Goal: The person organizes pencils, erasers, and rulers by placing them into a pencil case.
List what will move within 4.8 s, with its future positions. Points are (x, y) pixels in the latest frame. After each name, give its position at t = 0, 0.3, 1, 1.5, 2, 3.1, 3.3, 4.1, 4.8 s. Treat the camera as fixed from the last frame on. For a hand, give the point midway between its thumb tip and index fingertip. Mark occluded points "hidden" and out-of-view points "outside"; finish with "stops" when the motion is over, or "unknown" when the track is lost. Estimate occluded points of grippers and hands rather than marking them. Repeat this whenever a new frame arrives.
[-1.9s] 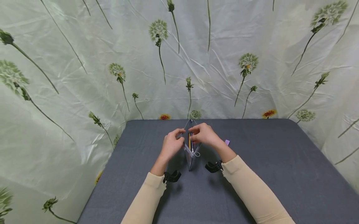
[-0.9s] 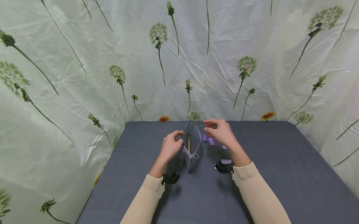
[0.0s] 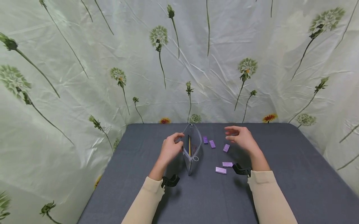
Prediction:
purple eraser: (226, 148) (226, 148) (226, 148) (225, 149) (225, 149) (221, 140) (217, 139) (200, 139) (193, 143)
right hand: (225, 134) (228, 139) (226, 146) (225, 150) (225, 151) (220, 141) (216, 141) (199, 141) (192, 144)

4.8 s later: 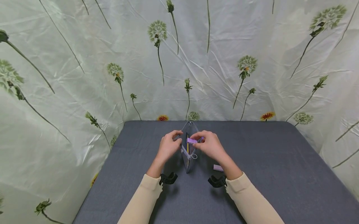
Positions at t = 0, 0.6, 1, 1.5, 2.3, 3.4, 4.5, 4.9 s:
right hand: (190, 142) (188, 143) (196, 135) (209, 129) (210, 140) (208, 145) stops

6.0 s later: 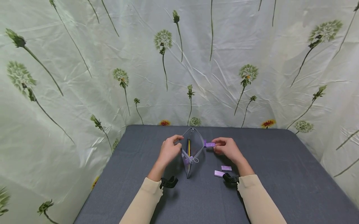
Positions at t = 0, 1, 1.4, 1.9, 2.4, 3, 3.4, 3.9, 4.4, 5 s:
purple eraser: (210, 145) (209, 139) (206, 138) (200, 140) (199, 140) (197, 140) (196, 141) (189, 151) stops
right hand: (212, 146) (210, 138) (206, 137) (201, 138) (197, 139) (194, 140) (193, 140) (190, 135) (200, 137) (209, 149)

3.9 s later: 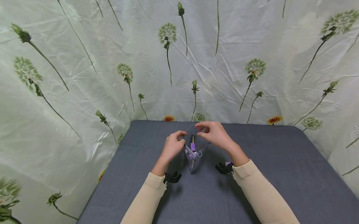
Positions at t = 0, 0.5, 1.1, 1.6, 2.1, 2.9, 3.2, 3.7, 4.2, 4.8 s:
light purple eraser: (228, 164) (228, 164) (228, 164) (228, 164) (228, 164) (230, 165) (230, 165) (230, 164) (228, 162) (222, 156)
right hand: (194, 131) (204, 134) (213, 146) (222, 157) (227, 164) (227, 167) (227, 166) (227, 165) (226, 162) (219, 157)

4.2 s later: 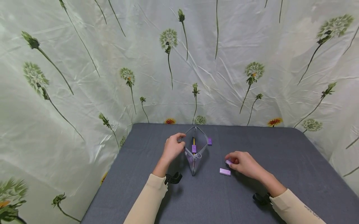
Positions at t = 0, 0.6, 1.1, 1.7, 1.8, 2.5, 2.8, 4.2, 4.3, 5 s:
light purple eraser: (229, 163) (222, 157) (215, 149) (203, 139) (202, 138) (195, 137) (192, 142) (195, 153) stops
right hand: (227, 163) (220, 158) (213, 150) (200, 140) (198, 139) (193, 139) (191, 141) (217, 155) (218, 159) (222, 174)

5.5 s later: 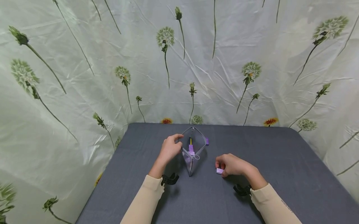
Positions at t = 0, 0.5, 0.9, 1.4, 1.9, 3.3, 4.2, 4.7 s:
light purple eraser: (220, 171) (219, 169) (218, 167) (216, 163) (214, 159) (205, 145) (192, 133) (190, 138)
right hand: (220, 174) (218, 172) (217, 170) (215, 166) (213, 161) (202, 146) (189, 133) (186, 139)

